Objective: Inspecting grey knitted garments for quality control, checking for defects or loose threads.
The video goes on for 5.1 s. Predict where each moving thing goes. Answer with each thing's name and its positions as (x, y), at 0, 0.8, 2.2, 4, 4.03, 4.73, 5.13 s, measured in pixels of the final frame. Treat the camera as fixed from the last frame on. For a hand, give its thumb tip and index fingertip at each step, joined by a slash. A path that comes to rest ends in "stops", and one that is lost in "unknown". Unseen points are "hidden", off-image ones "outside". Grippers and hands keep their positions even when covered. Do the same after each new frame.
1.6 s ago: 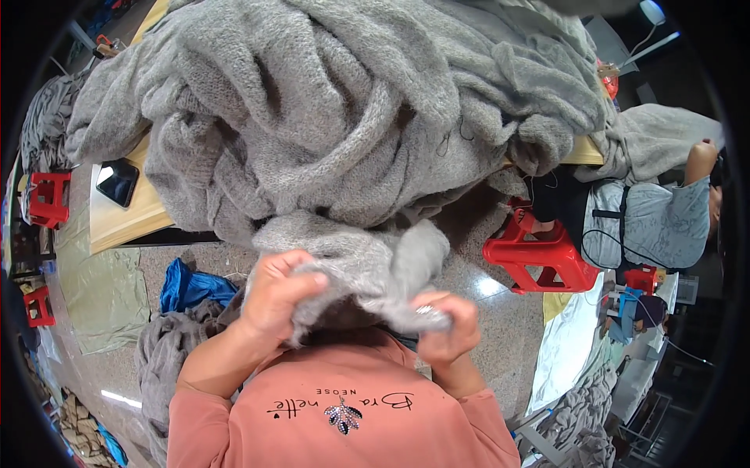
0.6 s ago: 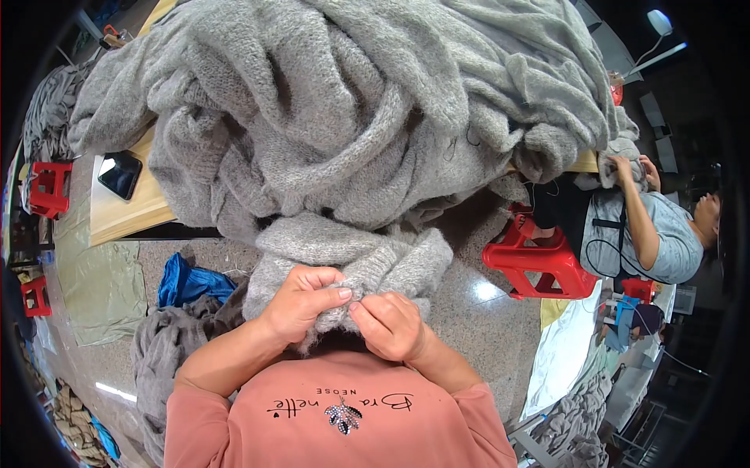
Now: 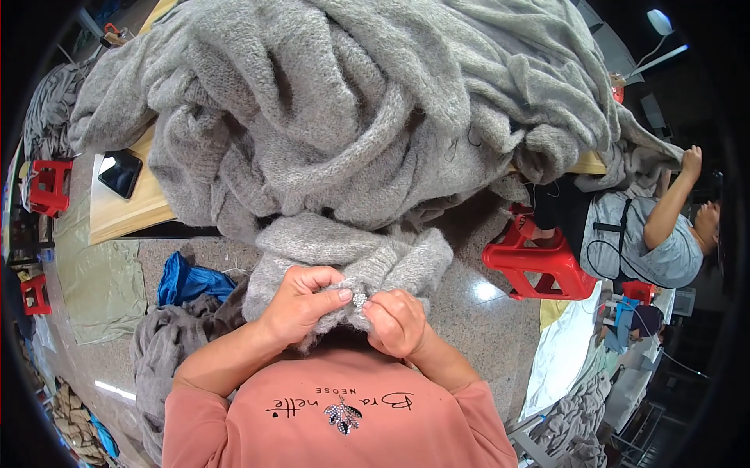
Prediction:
left hand: (350, 296)/(355, 296) (341, 304)/(346, 297) (344, 285)/(342, 283) (353, 285)/(347, 289) (354, 285)/(348, 290) (338, 296)/(336, 289) (332, 292)/(333, 288)
right hand: (372, 307)/(368, 304) (378, 301)/(359, 279) (369, 291)/(365, 283) (375, 293)/(355, 286) (373, 295)/(355, 289) (340, 296)/(345, 300) (339, 288)/(341, 286)

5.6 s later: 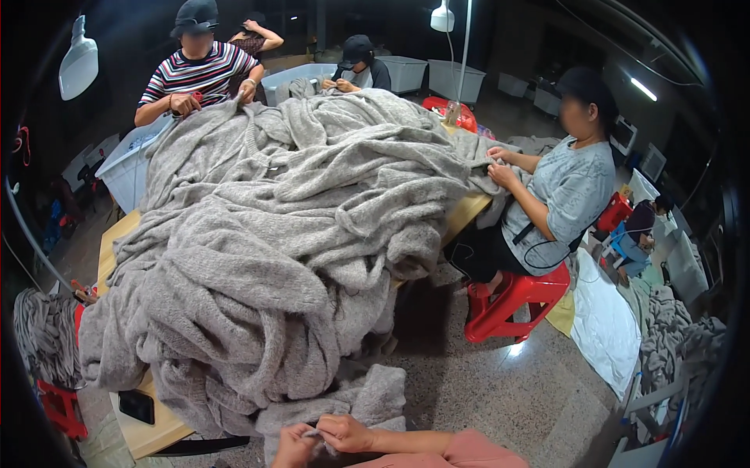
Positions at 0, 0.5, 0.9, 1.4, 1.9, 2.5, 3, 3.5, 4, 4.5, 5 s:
grey knitted sweater: (335, 408) (337, 405) (336, 406) (336, 408) (337, 406) (336, 403) (336, 404) (336, 409) (315, 416) stops
left hand: (319, 438)/(319, 437) (300, 426)/(301, 421) (289, 422)/(290, 416) (322, 435)/(326, 433) (314, 431)/(317, 429) (316, 432)/(313, 431) (310, 431)/(309, 429) (305, 435)/(308, 427) (311, 444)/(314, 433) (307, 448)/(312, 438) (318, 443)/(316, 439)
right hand: (323, 432)/(325, 431) (341, 447)/(330, 432) (349, 432)/(334, 423) (334, 447)/(331, 443) (331, 440)/(330, 436) (328, 433)/(324, 428) (328, 430)/(315, 424) (334, 433)/(324, 424) (339, 442)/(330, 431) stops

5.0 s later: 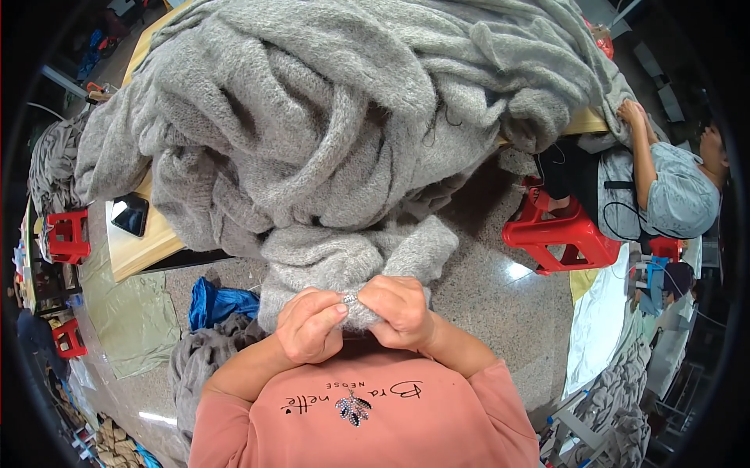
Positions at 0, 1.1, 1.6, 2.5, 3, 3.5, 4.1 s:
left hand: (338, 305)/(343, 304) (338, 299)/(339, 300) (340, 299)/(341, 299) (343, 303)/(346, 297) (341, 297)/(337, 288) (339, 301)/(343, 296) (340, 294)/(339, 289)
right hand: (365, 316)/(358, 300) (363, 302)/(351, 282) (371, 303)/(360, 286) (366, 304)/(360, 298) (365, 306)/(366, 291) (362, 293)/(356, 286) (357, 294)/(352, 292)

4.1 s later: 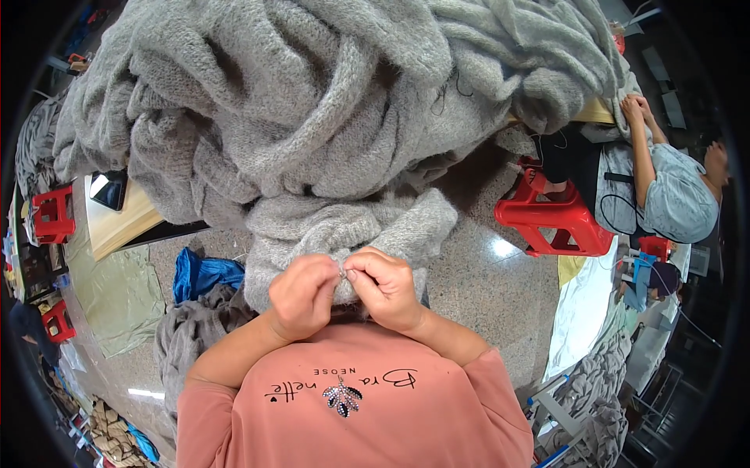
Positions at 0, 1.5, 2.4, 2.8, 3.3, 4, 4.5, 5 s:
left hand: (332, 273)/(332, 268) (336, 269)/(341, 274) (332, 273)/(338, 278) (327, 272)/(333, 278) (338, 276)/(337, 276) (341, 289)/(337, 283) (332, 283)/(333, 276) (336, 284)/(336, 279)
right hand: (352, 273)/(346, 271) (353, 268)/(345, 264) (354, 282)/(362, 265) (355, 283)/(359, 277) (357, 279)/(358, 277) (356, 287)/(354, 280) (350, 284)/(356, 273) (353, 276)/(354, 273)

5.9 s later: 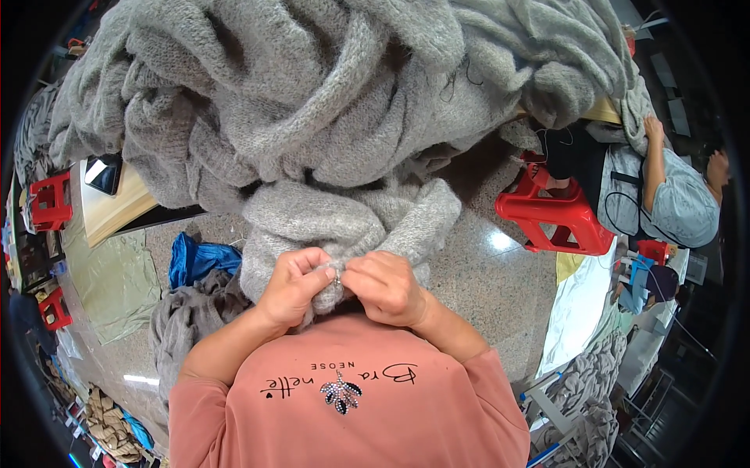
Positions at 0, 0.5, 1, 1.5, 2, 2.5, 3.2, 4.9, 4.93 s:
left hand: (336, 273)/(337, 280) (325, 264)/(324, 260) (332, 264)/(326, 258) (324, 264)/(325, 257) (322, 261)/(325, 257) (329, 267)/(334, 260) (329, 264)/(332, 260) (334, 283)/(333, 266) (334, 288)/(335, 270)
right hand: (355, 285)/(348, 276) (340, 266)/(345, 268) (350, 260)/(344, 259) (347, 261)/(351, 276) (343, 265)/(351, 275) (348, 272)/(355, 272) (345, 270)/(357, 273) (361, 277)/(353, 269) (362, 279)/(353, 270)

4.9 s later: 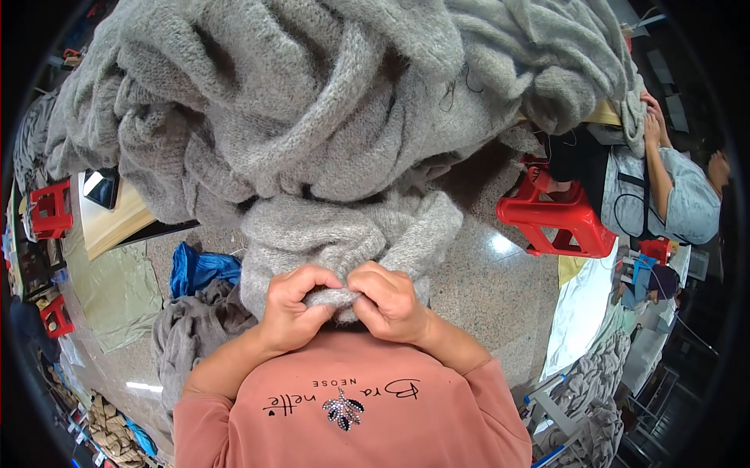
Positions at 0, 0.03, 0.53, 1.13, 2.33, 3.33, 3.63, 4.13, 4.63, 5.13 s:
left hand: (335, 300)/(333, 283) (334, 304)/(335, 287) (325, 315)/(336, 311) (325, 306)/(330, 302) (328, 307)/(331, 305) (327, 317)/(333, 307) (331, 324)/(338, 316) (328, 322)/(339, 312) (340, 291)/(335, 281) (334, 279)/(334, 278)
right hand: (362, 293)/(354, 286) (362, 295)/(354, 288) (359, 310)/(356, 302) (358, 311)/(359, 304) (358, 303)/(355, 292) (356, 307)/(348, 297) (353, 327)/(357, 316) (348, 308)/(348, 318) (355, 279)/(356, 276) (353, 274)/(353, 269)

